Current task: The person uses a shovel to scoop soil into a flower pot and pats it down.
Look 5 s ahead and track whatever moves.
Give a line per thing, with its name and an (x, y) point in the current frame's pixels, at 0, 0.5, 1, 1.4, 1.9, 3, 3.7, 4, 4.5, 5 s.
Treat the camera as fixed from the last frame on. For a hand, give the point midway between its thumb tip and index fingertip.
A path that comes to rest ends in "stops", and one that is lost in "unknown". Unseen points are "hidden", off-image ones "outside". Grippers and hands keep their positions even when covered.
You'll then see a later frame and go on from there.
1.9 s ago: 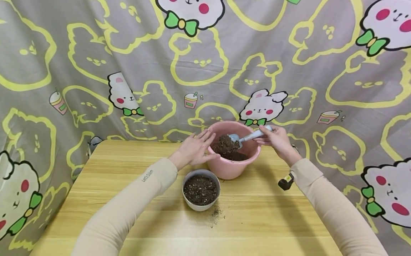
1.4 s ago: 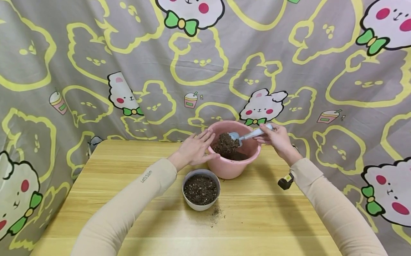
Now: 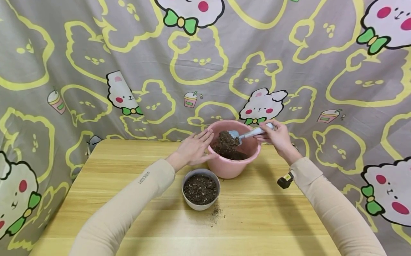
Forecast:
light blue hand shovel: (243, 137) (244, 136) (241, 143) (232, 156) (227, 165) (223, 165) (227, 158) (236, 141) (239, 137) (235, 143)
left hand: (216, 145) (211, 149) (200, 166) (195, 179) (194, 183) (194, 184) (194, 184) (194, 177) (204, 158) (212, 147)
right hand: (262, 124) (264, 124) (261, 129) (252, 141) (245, 151) (237, 155) (247, 144) (257, 128) (250, 123) (240, 131)

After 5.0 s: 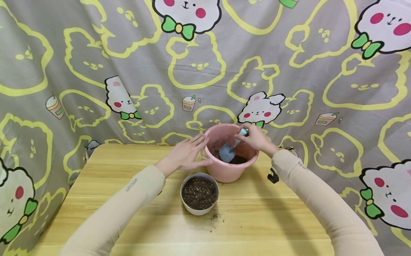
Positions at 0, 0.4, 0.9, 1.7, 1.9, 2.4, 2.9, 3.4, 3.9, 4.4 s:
light blue hand shovel: (233, 146) (231, 148) (231, 151) (233, 143) (234, 144) (230, 151) (226, 153) (228, 151) (231, 150) (237, 145)
right hand: (238, 135) (235, 139) (234, 145) (238, 139) (239, 137) (235, 146) (231, 150) (232, 147) (239, 144) (248, 139)

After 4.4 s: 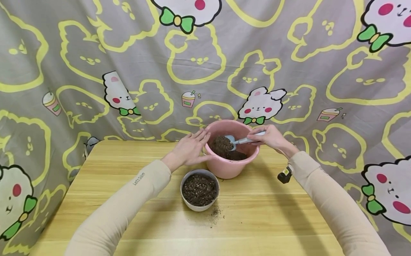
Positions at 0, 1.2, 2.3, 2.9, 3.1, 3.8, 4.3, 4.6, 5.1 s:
light blue hand shovel: (238, 142) (242, 139) (231, 159) (224, 170) (222, 173) (221, 168) (221, 168) (223, 167) (234, 153)
left hand: (213, 145) (212, 148) (191, 181) (191, 186) stops
right hand: (249, 136) (255, 133) (244, 154) (236, 166) (233, 169) (231, 172) (232, 172) (235, 171) (249, 152)

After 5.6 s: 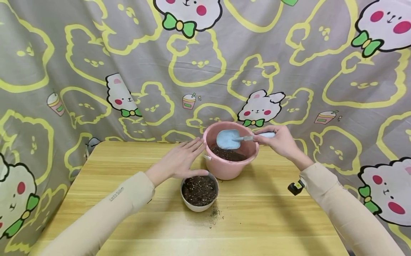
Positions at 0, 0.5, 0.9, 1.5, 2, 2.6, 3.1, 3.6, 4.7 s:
light blue hand shovel: (243, 139) (240, 140) (237, 141) (230, 146) (224, 148) (227, 148) (232, 149) (239, 147) (243, 143)
left hand: (207, 158) (214, 149) stops
right hand: (255, 136) (247, 137) (241, 137) (234, 142) (230, 144) (230, 145) (241, 144) (251, 141) (255, 137)

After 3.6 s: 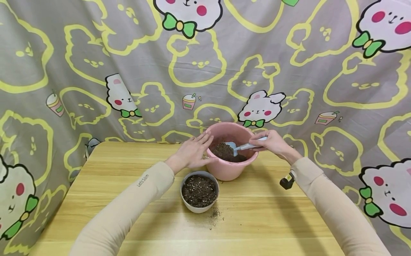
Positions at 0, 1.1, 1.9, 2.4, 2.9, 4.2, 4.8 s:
light blue hand shovel: (239, 148) (244, 144) (232, 160) (225, 174) (221, 177) (224, 174) (219, 187)
left hand: (215, 148) (206, 157) (192, 182) (190, 187) (190, 187) unknown
right hand: (251, 142) (256, 138) (246, 155) (239, 169) (233, 174) (237, 174) (231, 186)

